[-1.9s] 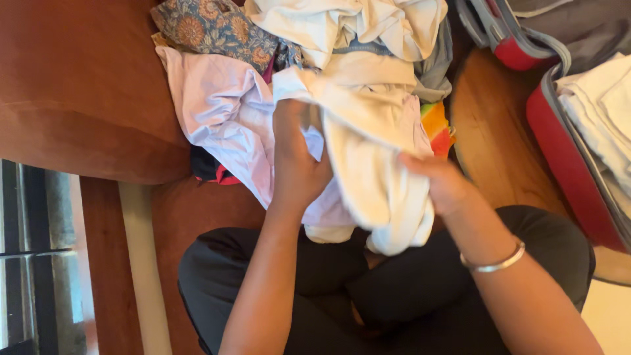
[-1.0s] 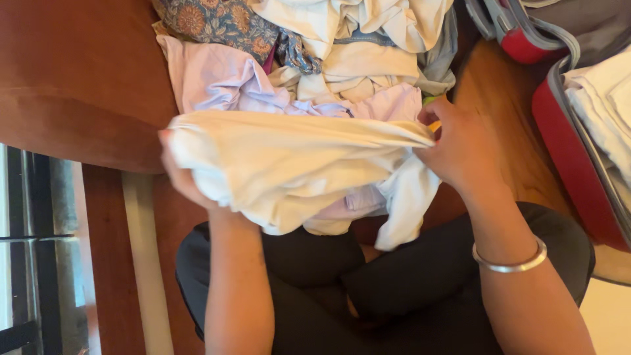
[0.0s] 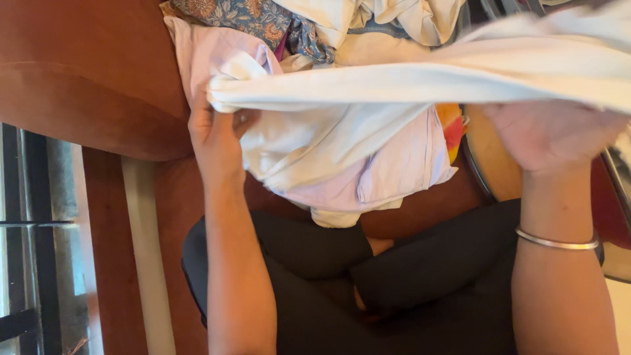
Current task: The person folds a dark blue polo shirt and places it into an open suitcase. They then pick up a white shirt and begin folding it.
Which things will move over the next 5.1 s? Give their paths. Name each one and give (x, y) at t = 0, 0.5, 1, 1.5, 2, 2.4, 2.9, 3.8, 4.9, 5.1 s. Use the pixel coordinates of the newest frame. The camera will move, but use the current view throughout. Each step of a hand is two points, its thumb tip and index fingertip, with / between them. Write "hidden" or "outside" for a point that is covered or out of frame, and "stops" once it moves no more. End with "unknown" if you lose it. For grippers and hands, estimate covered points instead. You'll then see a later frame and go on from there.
white shirt: (360, 108) (359, 102) (351, 90) (361, 168) (356, 160) (419, 250) (378, 197) (352, 140) (351, 145) (345, 151)
left hand: (228, 92)/(230, 83) (284, 122)/(263, 97) (391, 156)/(385, 127) (350, 190)/(381, 168) (319, 144)/(322, 123) (399, 309)/(420, 318) (316, 180)/(332, 151) (241, 105)/(241, 95) (239, 113)/(235, 107) (250, 125)/(243, 79)
right hand: (627, 58)/(538, 36) (437, 136)/(433, 107) (399, 133)/(438, 86) (446, 111)/(458, 102) (425, 154)/(412, 153) (495, 217)/(465, 208) (495, 172)/(497, 142) (502, 92)/(511, 86) (514, 96)/(538, 66) (474, 104)/(474, 86)

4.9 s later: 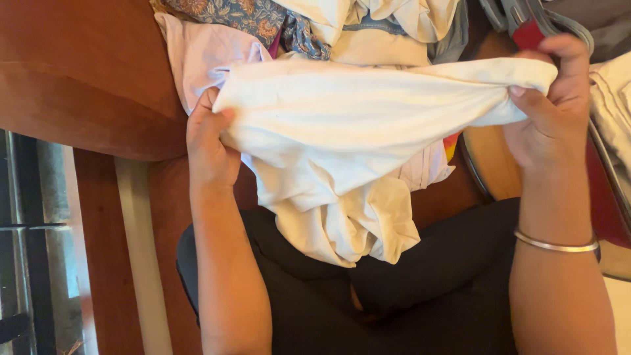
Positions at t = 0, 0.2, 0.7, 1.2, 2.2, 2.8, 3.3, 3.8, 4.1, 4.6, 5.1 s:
white shirt: (345, 143) (340, 149) (346, 170) (349, 164) (349, 155) (349, 151) (349, 167) (351, 190) (359, 138) (352, 61) (359, 69)
left hand: (231, 110)/(227, 104) (243, 122)/(235, 75) (269, 129)/(261, 117) (255, 115)/(257, 109) (242, 98)/(243, 86) (239, 92)/(233, 81) (264, 120)/(269, 106) (321, 177)/(314, 148) (315, 114)/(306, 79) (296, 95)/(288, 76) (197, 90)/(220, 77)
right hand: (512, 93)/(537, 62) (472, 101)/(473, 83) (480, 90)/(479, 86) (495, 77)/(503, 72) (480, 98)/(468, 84) (486, 85)/(479, 87) (475, 90)/(459, 97) (382, 186)/(386, 166) (401, 146)/(388, 121) (441, 105)/(449, 92) (524, 69)/(504, 65)

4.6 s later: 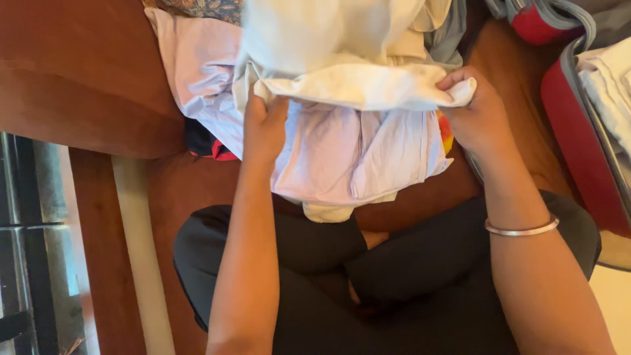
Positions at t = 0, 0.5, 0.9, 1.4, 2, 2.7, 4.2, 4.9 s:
white shirt: (340, 57) (345, 64) (344, 78) (340, 78) (347, 98) (348, 131) (345, 104) (350, 105)
left hand: (286, 93)/(277, 74) (184, 91)/(207, 78) (197, 92)/(248, 92) (247, 106)/(233, 78) (270, 144)/(260, 131) (272, 175)/(270, 177) (286, 89)/(278, 54) (295, 91)/(294, 58)
right hand: (432, 99)/(439, 85) (511, 59)/(491, 55) (515, 58)/(455, 83) (468, 95)/(472, 64) (426, 127)/(422, 122) (435, 160)/(444, 160) outside outside

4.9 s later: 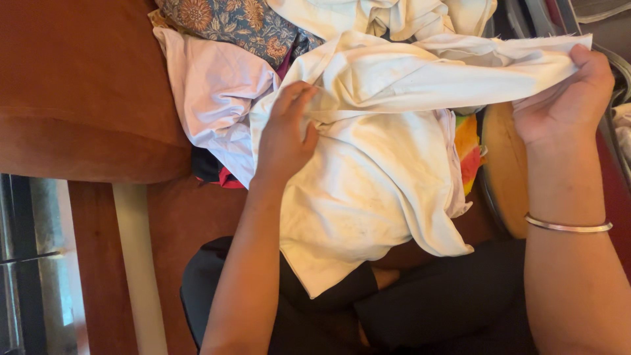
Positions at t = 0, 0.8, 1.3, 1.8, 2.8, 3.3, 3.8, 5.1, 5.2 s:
white shirt: (370, 143) (372, 147) (368, 153) (364, 155) (365, 155) (364, 159) (368, 159) (374, 154) (371, 155)
left hand: (311, 124)/(314, 92) (313, 108)/(301, 95) (272, 134)/(274, 125) (285, 139)/(270, 127) (284, 113)/(255, 88) (283, 115)/(261, 102) (272, 144)/(283, 124) (269, 123)/(268, 133) (277, 128)/(267, 147)
right hand: (583, 48)/(556, 25) (563, 60)/(569, 52) (519, 91)/(507, 78) (470, 95)/(482, 91) (515, 70)/(505, 72) (517, 69)/(527, 46) (537, 68)/(548, 49) (608, 42)/(572, 12) (603, 39)/(566, 19)

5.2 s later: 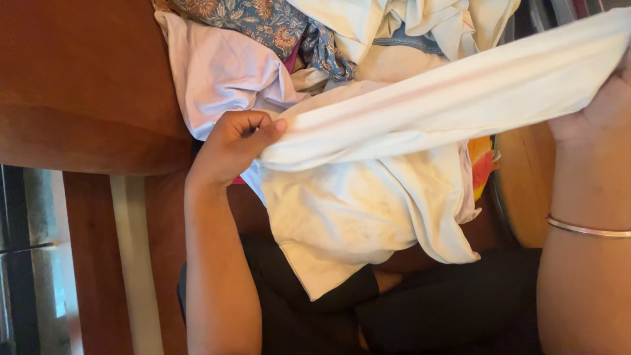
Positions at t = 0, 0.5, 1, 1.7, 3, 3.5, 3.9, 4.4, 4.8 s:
white shirt: (380, 153) (385, 170) (379, 168) (374, 144) (364, 168) (371, 162) (365, 181) stops
left hand: (282, 124)/(271, 143) (293, 198)/(307, 189) (252, 154)/(279, 144) (216, 95)/(243, 81) (276, 183)/(248, 128) (264, 145)/(239, 121) (239, 136)/(232, 130) (258, 146)/(251, 127) (265, 151)/(276, 146)
right hand: outside/(591, 12) (601, 34)/(566, 32) (530, 75)/(517, 77) (553, 44)/(521, 49) (483, 153)/(486, 98) (537, 91)/(567, 84) outside (497, 137)/(482, 120) (472, 124)/(456, 128)

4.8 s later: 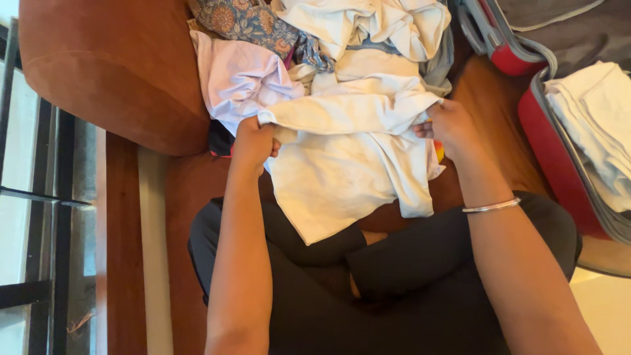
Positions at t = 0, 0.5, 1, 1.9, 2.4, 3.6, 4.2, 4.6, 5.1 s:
white shirt: (347, 148) (340, 146) (345, 160) (363, 74) (370, 77) (382, 185) (392, 194) (390, 162) (383, 168)
left hand: (270, 124)/(278, 122) (229, 108)/(246, 99) (265, 114)/(274, 117) (269, 106)/(278, 80) (274, 108)/(266, 120) (329, 130)/(320, 115) (354, 154)/(344, 153) (302, 98)/(303, 106) (290, 110)/(277, 85)
right hand: (427, 100)/(416, 106) (417, 107)/(407, 89) (402, 112)/(391, 107) (494, 56)/(477, 51) (499, 54)/(469, 50) (444, 89)/(454, 86) (439, 91)/(444, 105) (482, 74)/(482, 70) (471, 71)/(470, 49)

